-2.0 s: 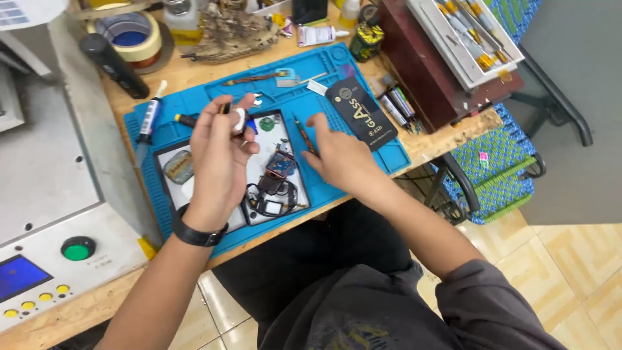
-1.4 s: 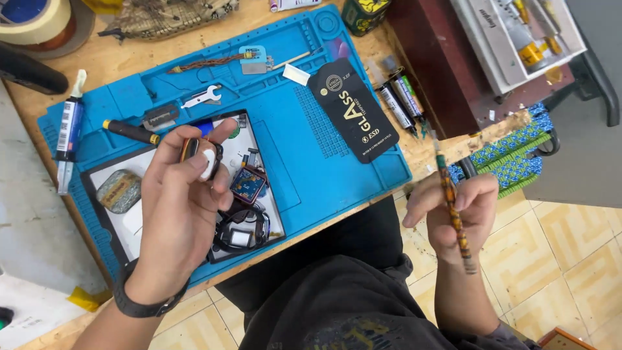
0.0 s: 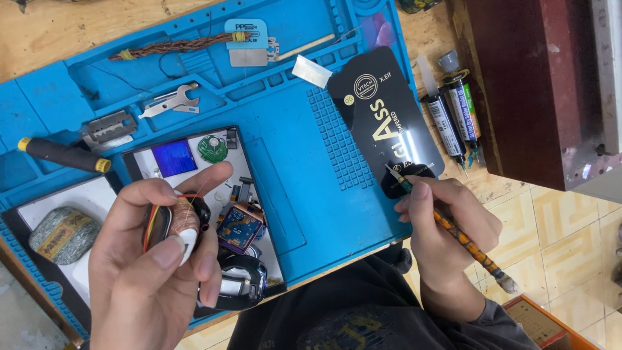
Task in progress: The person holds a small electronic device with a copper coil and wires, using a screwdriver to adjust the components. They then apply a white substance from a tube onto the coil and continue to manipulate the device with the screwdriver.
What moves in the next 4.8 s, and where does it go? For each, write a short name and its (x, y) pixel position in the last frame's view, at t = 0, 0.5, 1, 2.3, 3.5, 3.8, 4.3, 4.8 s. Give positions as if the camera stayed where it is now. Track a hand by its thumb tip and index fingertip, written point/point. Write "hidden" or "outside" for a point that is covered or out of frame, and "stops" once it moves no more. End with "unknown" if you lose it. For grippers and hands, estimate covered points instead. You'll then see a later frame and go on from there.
small smartwatch device with copper coil: (178, 227) (135, 253) outside outside outside outside outside outside
precision blade tool with orange patterned handle: (453, 230) (473, 236) outside outside outside outside outside outside
left hand: (183, 236)/(174, 203) (165, 254)/(159, 230) outside outside outside outside outside outside
right hand: (419, 179)/(410, 181) (450, 193)/(432, 177) outside/(271, 348) outside (263, 339)/outside (251, 344)/outside (240, 346)/outside (257, 342)/outside

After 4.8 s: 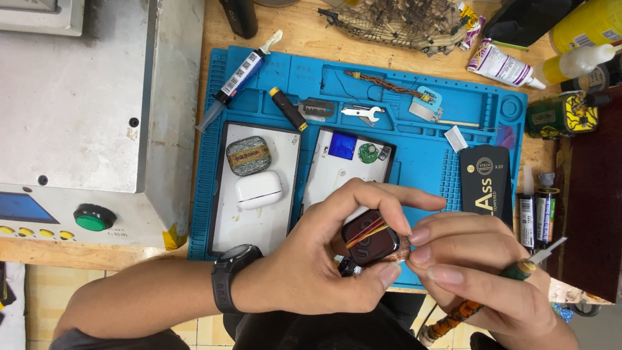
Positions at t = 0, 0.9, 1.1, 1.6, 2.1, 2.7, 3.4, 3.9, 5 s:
small smartwatch device with copper coil: (373, 239) (372, 239) (371, 239) (369, 237) (371, 237) (370, 236) (369, 233) (369, 231) (372, 226)
precision blade tool with orange patterned handle: (484, 297) (481, 299) (480, 299) (479, 298) (478, 297) (478, 293) (476, 290) (476, 286) (478, 284)
left hand: (397, 270)/(403, 227) (395, 269)/(403, 229) (396, 269)/(401, 231) (394, 266)/(400, 229) (397, 268)/(402, 229) (398, 267)/(403, 228) (396, 260)/(399, 223) (394, 257)/(399, 222) (389, 243)/(400, 220)
right hand: (414, 275)/(441, 262) (413, 279)/(435, 263) (413, 281)/(434, 262) (412, 277)/(429, 258) (413, 283)/(430, 256) (412, 274)/(432, 256) (409, 270)/(430, 253) (408, 265)/(431, 252) (410, 255)/(435, 250)

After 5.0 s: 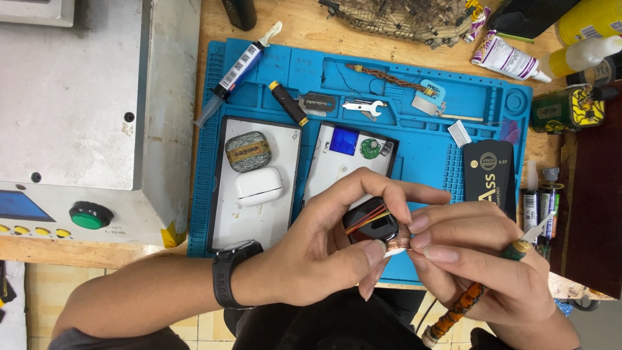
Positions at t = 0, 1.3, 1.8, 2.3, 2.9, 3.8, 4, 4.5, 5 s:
small smartwatch device with copper coil: (374, 225) (371, 230) (373, 224) (319, 137) (316, 157) (330, 156) (335, 157) (343, 157) (350, 161)
precision blade tool with orange patterned handle: (483, 283) (477, 283) (478, 281) (463, 182) (432, 175) stops
small white glue bottle: hidden hidden hidden hidden hidden (566, 271) (490, 327) (517, 323) (504, 315)
left hand: (392, 242)/(404, 219) (402, 257)/(401, 224) (403, 250)/(402, 216) (306, 126)/(317, 97) (303, 146)/(324, 119) (313, 145)/(337, 113) (319, 147)/(339, 117) (329, 151)/(348, 114) (338, 153)/(354, 123)
right hand: (412, 254)/(438, 248) (408, 256)/(433, 252) (416, 270)/(438, 246) (469, 153)/(471, 145) outside outside (524, 325)/(504, 306) (539, 325)/(494, 303) (534, 317)/(494, 290)

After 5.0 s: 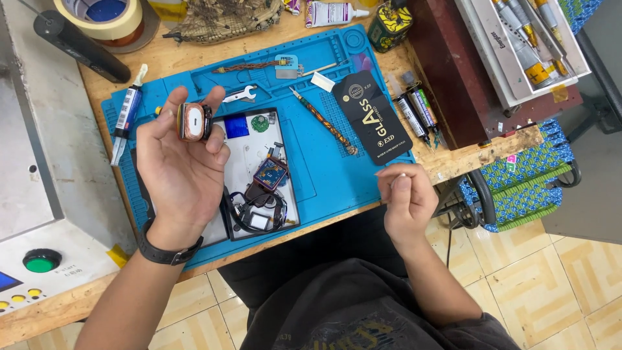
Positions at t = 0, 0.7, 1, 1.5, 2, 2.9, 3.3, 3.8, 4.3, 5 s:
small smartwatch device with copper coil: (194, 122) (198, 127) (199, 125) (205, 125) (204, 126) (215, 115) (219, 116) (222, 116) (221, 115) (218, 105)
small white glue bottle: (397, 190) (386, 190) (375, 184) (385, 176) (373, 182) (411, 117) (408, 137) (404, 131) (403, 131) (421, 118)
white conical glue cap: (403, 176) (370, 175) (357, 169) (366, 168) (355, 176) (358, 155) stops
left hand: (172, 117)/(185, 96) (174, 120)/(189, 98) (177, 119)/(191, 97) (183, 118)/(197, 98) (181, 120)/(197, 97) (193, 109)/(210, 92) (198, 110)/(214, 96) (204, 109)/(217, 97) (203, 107)/(216, 96) (214, 109)/(210, 96)
right hand: (403, 176)/(381, 175) (361, 183)/(365, 179) (350, 175)/(363, 175) (365, 179)/(375, 165) (357, 175)/(363, 177) (411, 114)/(421, 101) (411, 127)/(424, 121) (406, 122)/(425, 123) (404, 123)/(425, 124) (427, 115)/(427, 102)

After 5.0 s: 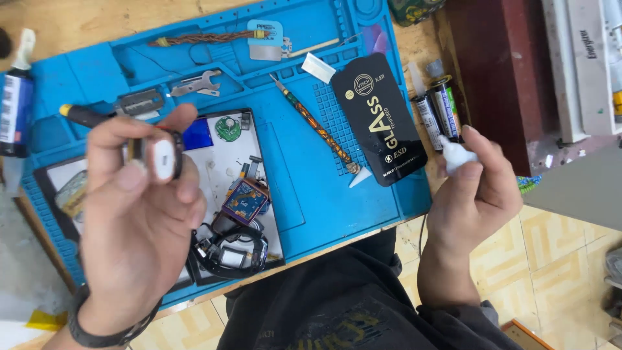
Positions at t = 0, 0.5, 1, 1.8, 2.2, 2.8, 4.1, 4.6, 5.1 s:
small smartwatch device with copper coil: (155, 157) (206, 226) (176, 231) (151, 234) (159, 229) (170, 232) (175, 247) (195, 247) (197, 236)
small white glue bottle: (459, 157) (241, 230) (223, 238) (205, 231) (213, 228) (220, 230) (231, 261) (238, 264) outside
white conical glue cap: (361, 176) (361, 176) hidden hidden hidden (352, 202) (262, 188) (254, 202) outside
left hand: (148, 171)/(141, 137) (253, 243)/(256, 211) (233, 254)/(238, 228) (216, 259)/(217, 220) (220, 256)/(220, 222) (229, 256)/(227, 226) (245, 273)/(242, 254) (259, 268)/(251, 246) (198, 242)/(225, 188)
right hand: (472, 162)/(468, 132) (249, 255)/(270, 219) (369, 203)/(351, 209) (342, 193)/(357, 195) (332, 227)/(336, 222) (356, 233)/(348, 221) (235, 246)/(246, 238) (239, 273)/(245, 254) outside

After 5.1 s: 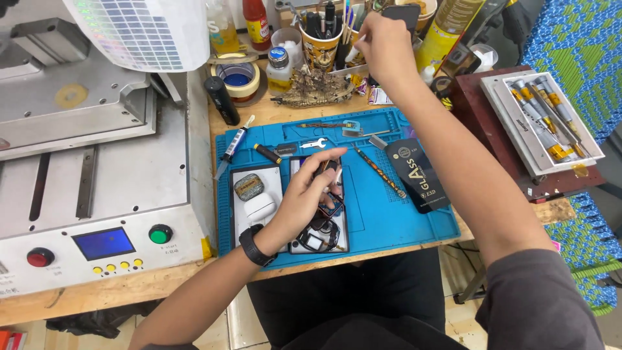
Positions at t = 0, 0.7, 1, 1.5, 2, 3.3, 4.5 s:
small smartwatch device with copper coil: (329, 171) (325, 159) (324, 154) (331, 150) (336, 156) (331, 160) (308, 170)
precision blade tool with orange patterned handle: (381, 173) (381, 173) (381, 173) (381, 152) (520, 218) (470, 197) (351, 177)
left hand: (332, 170)/(346, 151) (317, 157)/(323, 134) (312, 153)/(315, 129) (323, 157)/(327, 131) (332, 161)/(336, 140) (331, 165)/(334, 148) (315, 175)/(315, 159)
right hand: (361, 39)/(365, 39) (391, 59)/(394, 69) (385, 167)/(391, 160) (385, 186)/(371, 166) (512, 222)/(508, 225) (444, 184)/(438, 186) (362, 206)/(355, 190)

